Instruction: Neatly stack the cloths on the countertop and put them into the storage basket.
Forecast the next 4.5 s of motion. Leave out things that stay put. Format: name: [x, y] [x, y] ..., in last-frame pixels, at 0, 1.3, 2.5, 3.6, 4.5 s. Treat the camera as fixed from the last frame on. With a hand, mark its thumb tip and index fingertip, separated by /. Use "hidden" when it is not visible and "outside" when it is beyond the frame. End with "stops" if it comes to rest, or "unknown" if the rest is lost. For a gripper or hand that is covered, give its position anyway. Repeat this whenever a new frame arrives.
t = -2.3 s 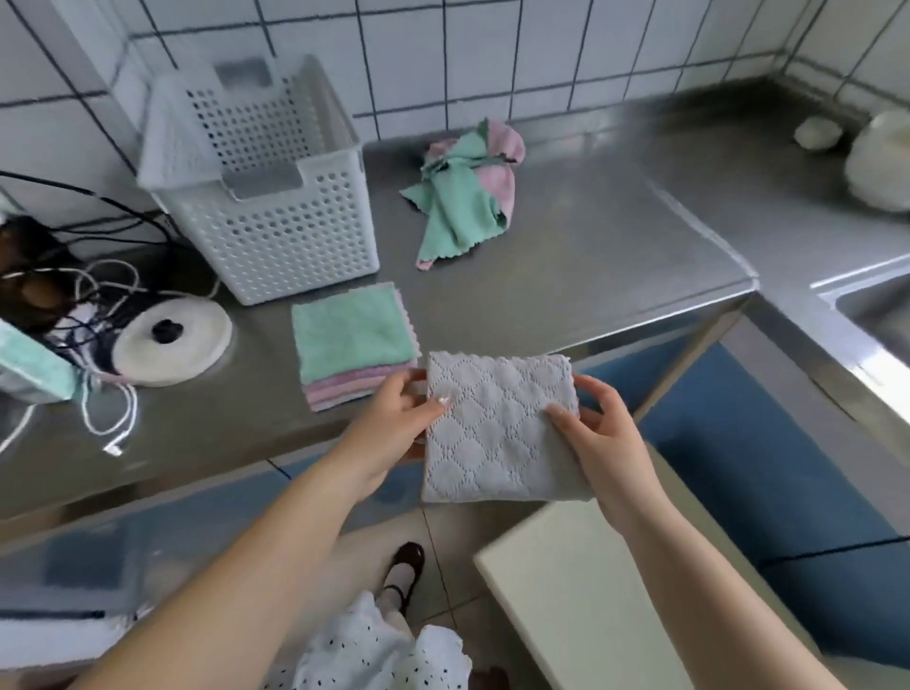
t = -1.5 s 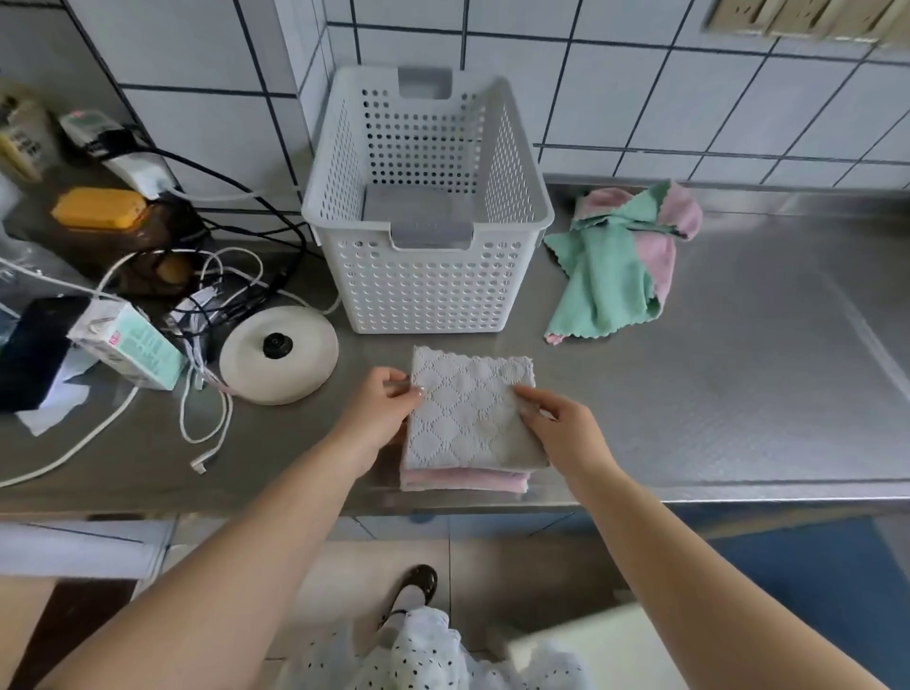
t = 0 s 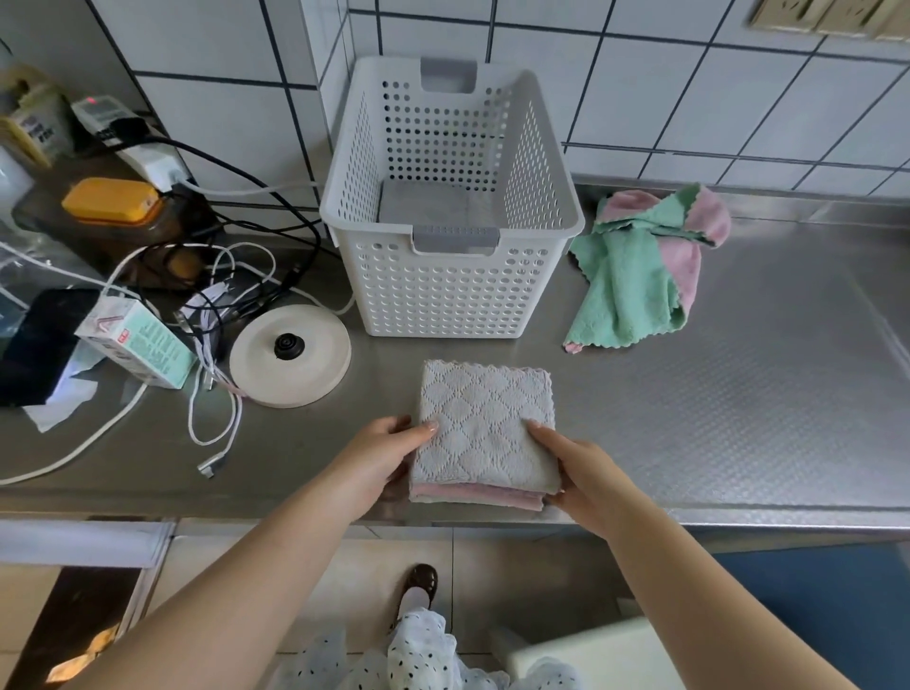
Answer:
folded gray cloth: [485, 425] [460, 11] [435, 178] stops
stack of folded green and pink cloths: [479, 494] [446, 54] [439, 203] [434, 218] [434, 218]
left hand: [448, 424]/[441, 429] [393, 40]/[409, 34] [411, 163]/[390, 168] [439, 132]/[435, 107] [682, 244]/[694, 234]
right hand: [524, 427]/[518, 448] [513, 8]/[500, 43] [465, 173]/[465, 199] [457, 133]/[458, 124] [742, 293]/[721, 281]

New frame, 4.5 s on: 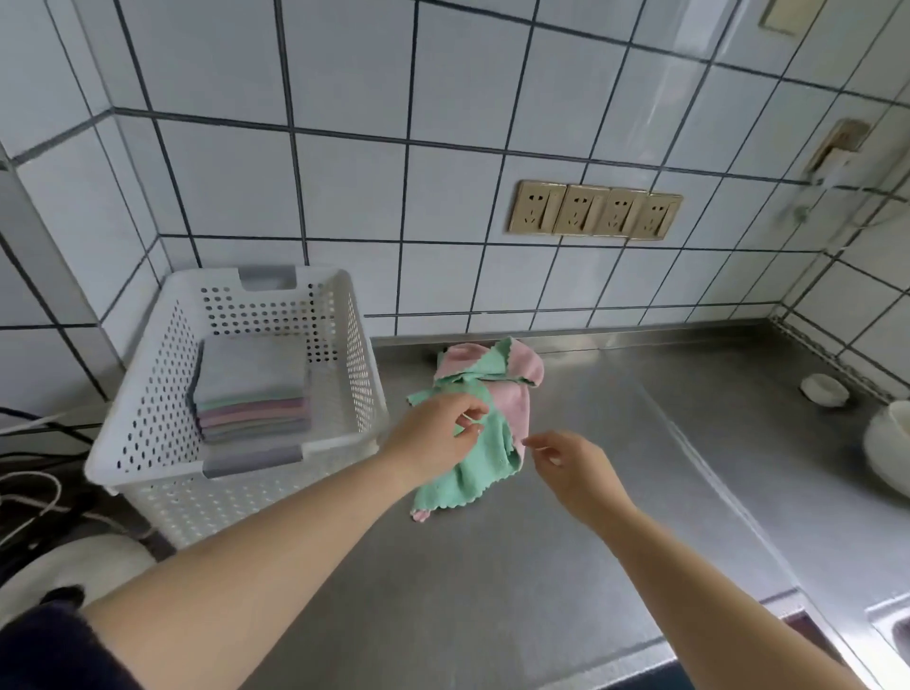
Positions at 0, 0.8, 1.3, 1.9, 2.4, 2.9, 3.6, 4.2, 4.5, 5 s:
pink and green cloth: [476, 458] [475, 429] [482, 421] [527, 447] [625, 543] [649, 518] [601, 650] [552, 578] stops
left hand: [476, 424]/[486, 411] [475, 491]/[464, 490] [472, 447]/[458, 447] [461, 434]/[457, 425] [518, 444]/[520, 442] [544, 470]/[502, 469] [496, 640]/[491, 674] [451, 556]/[455, 585] [457, 549]/[448, 544] [526, 565]/[514, 526]
right hand: [537, 455]/[521, 444] [512, 486]/[507, 476] [504, 414]/[501, 413] [594, 395]/[571, 381] [691, 384]/[686, 383] [738, 413]/[745, 423] [652, 585]/[661, 585] [596, 505]/[591, 505] [601, 497]/[590, 485] [542, 569]/[526, 531]

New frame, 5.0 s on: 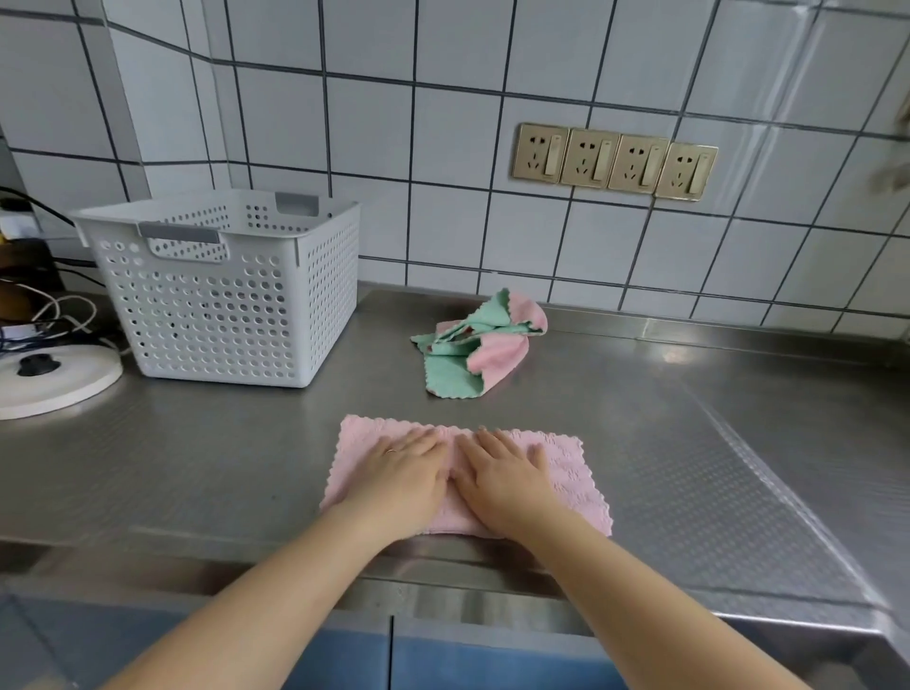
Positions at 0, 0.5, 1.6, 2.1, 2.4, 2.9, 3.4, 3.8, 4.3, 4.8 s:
pink and green cloth: [462, 478] [462, 478] [455, 539] [452, 546] [466, 510] [461, 470] [464, 475] [461, 477] [461, 477] [443, 467]
left hand: [442, 461]/[445, 427] [430, 460]/[425, 429] [375, 494]/[398, 488] [348, 591]/[429, 530] [388, 517]/[398, 523] [412, 438]/[383, 390] [406, 424]/[409, 405] [449, 465]/[448, 428] [439, 467]/[426, 415] [399, 463]/[400, 425]
right hand: [452, 457]/[459, 437] [508, 464]/[520, 435] [536, 505]/[498, 501] [524, 607]/[481, 536] [531, 517]/[512, 532] [504, 444]/[511, 455] [524, 437]/[538, 425] [461, 460]/[466, 432] [487, 467]/[508, 427] [483, 478]/[482, 438]

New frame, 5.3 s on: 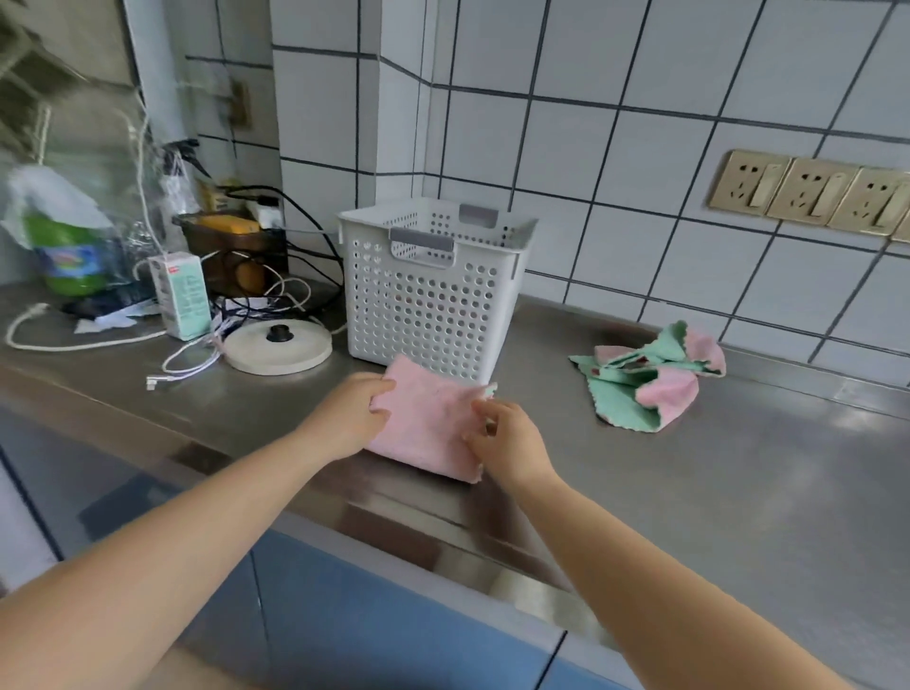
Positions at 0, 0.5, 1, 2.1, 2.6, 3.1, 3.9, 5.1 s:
pink and green cloth: [429, 420] [413, 423] stops
pink and green cloth: [646, 388] [646, 388] [646, 388] [678, 313] [695, 291] [715, 265] [690, 559] [669, 512]
left hand: [386, 409]/[393, 378] [372, 400]/[379, 382] [565, 413]/[567, 401] [649, 265]/[647, 268] [651, 214]/[644, 214] [655, 182]/[661, 173] [613, 521]/[602, 504] [640, 451]/[653, 432]
right hand: [475, 436]/[478, 420] [458, 428]/[460, 418] [605, 429]/[602, 415] [799, 215]/[781, 221] [875, 169]/[850, 177] [882, 228]/[868, 215] [871, 587]/[870, 611] [690, 474]/[669, 455]

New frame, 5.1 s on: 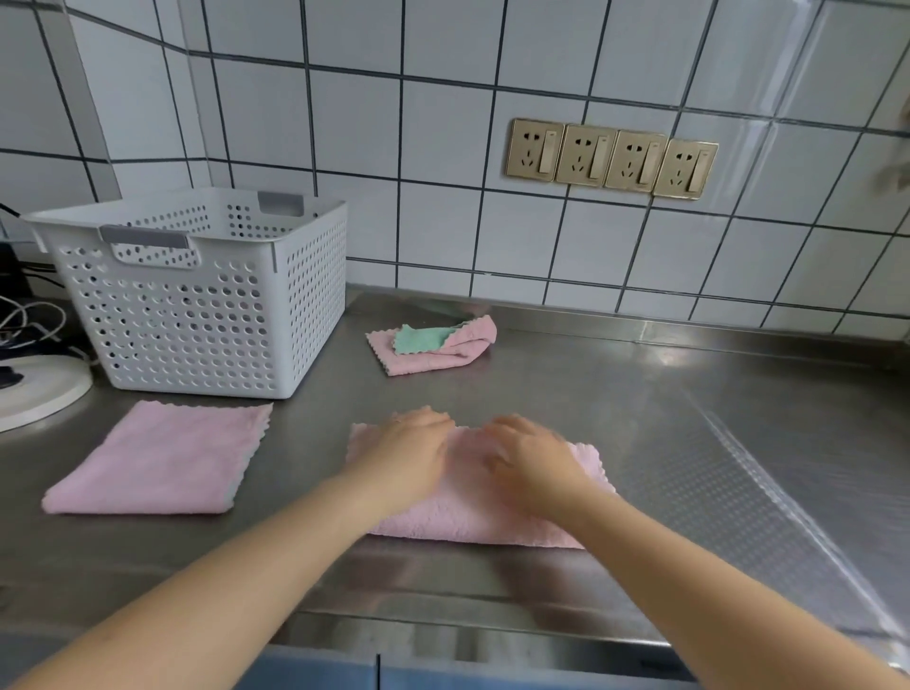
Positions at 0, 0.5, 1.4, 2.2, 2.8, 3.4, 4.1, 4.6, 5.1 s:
pink and green cloth: [473, 487] [473, 487] [485, 507] [454, 561] [470, 488] [462, 461] stops
left hand: [439, 434]/[457, 411] [435, 461]/[426, 423] [430, 581]/[445, 568] [334, 611]/[414, 547] [409, 490]/[415, 486] [428, 440]/[423, 403] [420, 413]/[411, 401] [414, 411]/[409, 414] [450, 423]/[452, 416]
right hand: [488, 446]/[476, 430] [516, 477]/[529, 442] [492, 452]/[483, 453] [563, 626]/[486, 553] [523, 487]/[530, 512] [494, 429]/[498, 447] [504, 429]/[505, 428] [507, 409]/[509, 410] [501, 411]/[499, 411]

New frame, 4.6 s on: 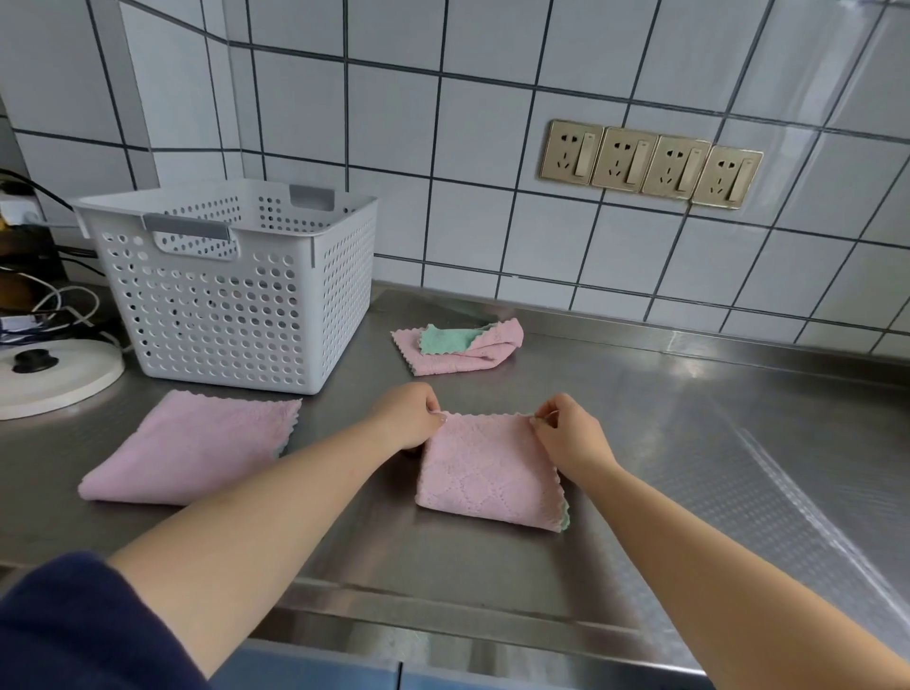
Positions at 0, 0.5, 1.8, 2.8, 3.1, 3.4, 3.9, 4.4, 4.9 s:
pink and green cloth: [492, 469] [496, 471] [483, 472] [172, 443] stops
left hand: [442, 414]/[437, 416] [480, 428]/[480, 420] [432, 456]/[434, 430] [136, 419]/[157, 388] [140, 412]/[163, 382] [200, 423]/[215, 388] [242, 401]/[250, 396] [406, 367]/[418, 364] [431, 339]/[435, 339]
right hand: [537, 416]/[539, 417] [531, 418]/[527, 417] [523, 468]/[528, 445] [252, 423]/[258, 418] [264, 418]/[266, 409] [203, 430]/[230, 406] [301, 404]/[305, 396] [447, 366]/[439, 357] [449, 355]/[434, 344]

